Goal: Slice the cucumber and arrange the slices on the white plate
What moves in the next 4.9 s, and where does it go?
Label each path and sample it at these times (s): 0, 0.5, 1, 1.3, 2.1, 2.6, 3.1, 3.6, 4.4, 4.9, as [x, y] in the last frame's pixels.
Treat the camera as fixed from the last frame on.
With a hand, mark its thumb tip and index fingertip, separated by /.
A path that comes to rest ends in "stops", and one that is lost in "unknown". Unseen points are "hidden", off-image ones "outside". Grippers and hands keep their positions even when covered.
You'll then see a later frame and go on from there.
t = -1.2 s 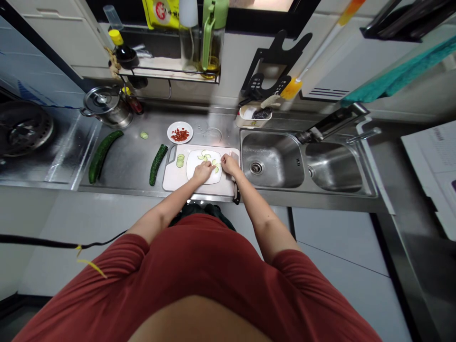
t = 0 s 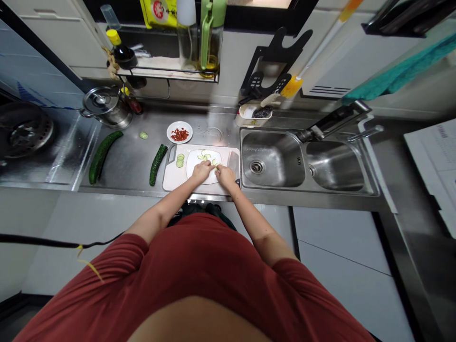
left hand: [210, 169]/[214, 168] [211, 169]/[214, 168] [211, 169]/[215, 168] [211, 169]/[215, 168] [212, 169]/[215, 168] [208, 169]/[214, 165] [208, 172]/[214, 168] [209, 172]/[214, 168] [210, 170]/[217, 167] [200, 163]/[203, 156]
right hand: [217, 172]/[217, 169] [220, 169]/[220, 166] [221, 168]/[221, 165] [222, 165]/[224, 164] [222, 163]/[224, 164] [223, 163]/[224, 162] [218, 170]/[215, 167] [217, 170]/[215, 167] [223, 168]/[220, 167] [228, 165]/[226, 157]

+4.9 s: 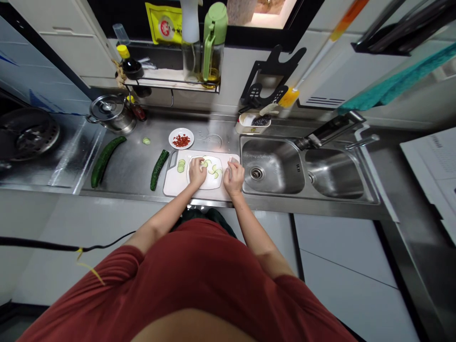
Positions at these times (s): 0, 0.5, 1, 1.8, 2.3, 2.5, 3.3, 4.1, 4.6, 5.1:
twisted cucumber slice: [180, 169] [180, 169] [180, 169] [180, 168] [179, 168] [179, 166] [202, 159] stops
left hand: [200, 169]/[204, 162] [171, 175]/[172, 169] [179, 170]/[176, 170] [179, 170]/[177, 168] [178, 170]/[178, 167] [181, 166]/[177, 163] [204, 160]/[197, 151] [201, 151]/[201, 150] [202, 158]/[198, 146] [204, 159]/[197, 144]
right hand: [228, 171]/[226, 163] [228, 179]/[226, 173] [227, 180]/[225, 175] [227, 180]/[224, 175] [226, 181]/[223, 177] [226, 180]/[222, 176] [205, 158]/[204, 158] [208, 160]/[205, 158] [205, 163]/[202, 159] [206, 162]/[202, 160]

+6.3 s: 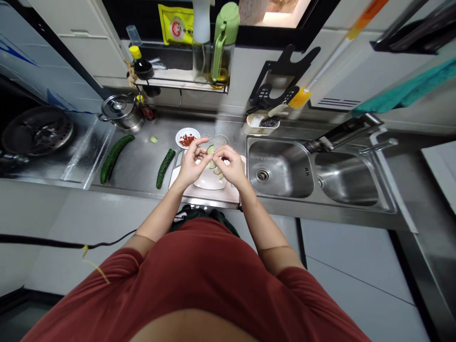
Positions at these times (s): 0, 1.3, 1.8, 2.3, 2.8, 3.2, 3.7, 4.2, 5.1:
twisted cucumber slice: [212, 152] [209, 175] [208, 178] stops
left hand: [212, 156]/[208, 140] [208, 176]/[209, 171] [205, 179]/[208, 175] stops
right hand: [213, 157]/[215, 162] [211, 179]/[210, 180] [211, 181]/[211, 183] [211, 182]/[210, 181] [209, 185]/[209, 185] stops

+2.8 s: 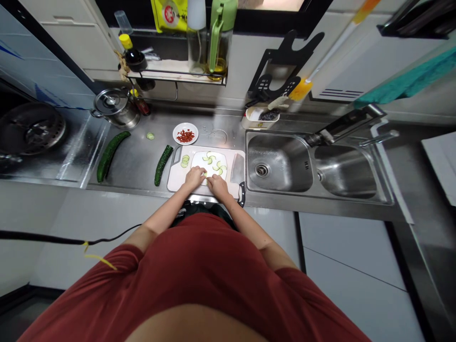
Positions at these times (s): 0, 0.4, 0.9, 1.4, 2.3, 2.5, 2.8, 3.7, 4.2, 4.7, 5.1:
left hand: [204, 176]/[206, 173] [205, 176]/[206, 173] [205, 177]/[206, 173] [204, 177]/[206, 173] [204, 177]/[206, 173] [204, 177]/[206, 173] [204, 177]/[206, 173] [204, 177]/[206, 173] [194, 168]/[194, 165] [184, 167]/[181, 163] [186, 161]/[183, 160]
right hand: [208, 181]/[208, 181] [208, 181]/[208, 181] [208, 182]/[208, 181] [208, 183]/[207, 180] [208, 182]/[207, 180] [208, 182]/[206, 179] [208, 182]/[206, 179] [208, 182]/[206, 180] [209, 180]/[208, 177] [216, 180]/[214, 176] [218, 178]/[215, 175]

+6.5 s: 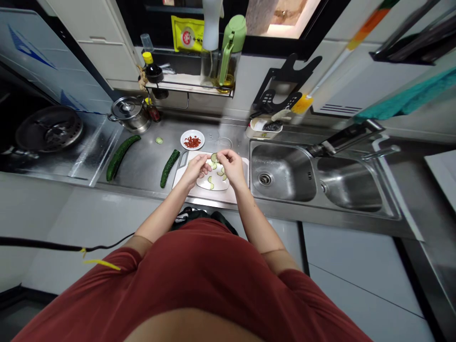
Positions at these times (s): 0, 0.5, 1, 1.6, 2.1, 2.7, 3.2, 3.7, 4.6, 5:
twisted cucumber slice: [214, 158] [212, 159] [211, 160] [209, 159] [211, 159] [214, 163] [212, 170] [210, 180] stops
left hand: [209, 155]/[211, 158] [212, 153]/[216, 157] [212, 159]/[210, 150] [215, 164]/[211, 148] [211, 163]/[214, 149] [213, 167]/[211, 156] [210, 175]/[209, 169] [207, 182]/[208, 180] [207, 181]/[209, 180] [208, 186]/[212, 184]
right hand: [218, 152]/[218, 156] [215, 155]/[214, 159] [214, 158]/[214, 162] [215, 160]/[215, 163] [215, 160]/[214, 163] [216, 165]/[215, 163] [216, 172]/[215, 170] [215, 179]/[214, 178] stops

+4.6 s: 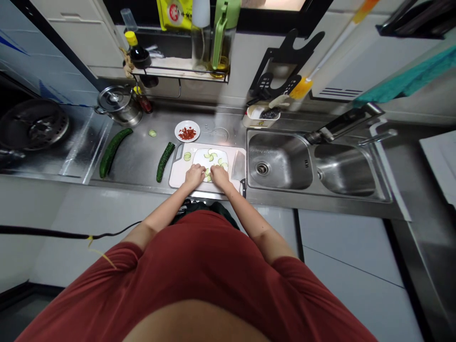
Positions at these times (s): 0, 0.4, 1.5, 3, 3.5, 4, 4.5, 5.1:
round cucumber slice: [187, 156] [187, 156] [187, 156] [187, 156] [187, 156] [187, 156] [187, 157] [197, 149]
left hand: [203, 174]/[206, 173] [205, 178]/[209, 177] [204, 178]/[209, 177] [205, 178]/[209, 177] [197, 167]/[201, 162] [188, 159]/[186, 156] [185, 159]/[186, 156] [196, 151]/[192, 146]
right hand: [212, 173]/[211, 172] [212, 174]/[211, 172] [211, 177]/[212, 178] [214, 176]/[213, 175] [219, 172]/[218, 170] [222, 172]/[219, 170] [222, 172]/[219, 170] [220, 162]/[217, 161]

